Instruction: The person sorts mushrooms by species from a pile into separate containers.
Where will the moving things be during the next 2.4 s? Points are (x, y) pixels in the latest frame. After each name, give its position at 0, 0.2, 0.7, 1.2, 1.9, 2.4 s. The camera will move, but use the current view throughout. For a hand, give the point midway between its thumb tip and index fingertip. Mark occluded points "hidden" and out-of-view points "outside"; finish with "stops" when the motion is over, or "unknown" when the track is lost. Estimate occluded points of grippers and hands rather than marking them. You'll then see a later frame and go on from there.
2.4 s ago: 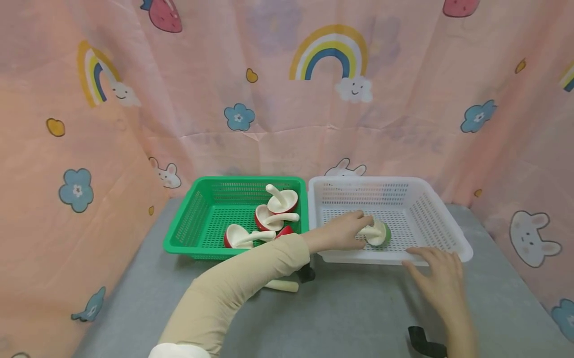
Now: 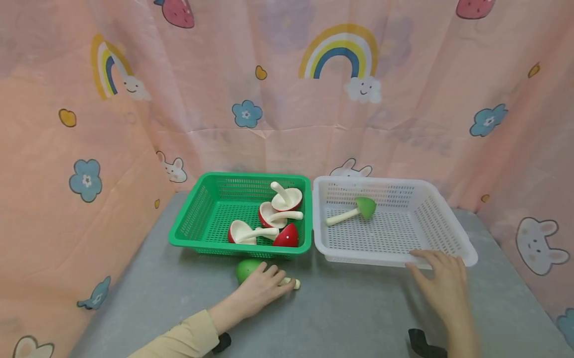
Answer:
green-capped toy mushroom: (261, 276) (261, 276) (281, 275) (319, 277) (365, 240) hidden
left hand: (294, 285) (295, 284) (312, 285) (351, 286) (384, 241) unknown

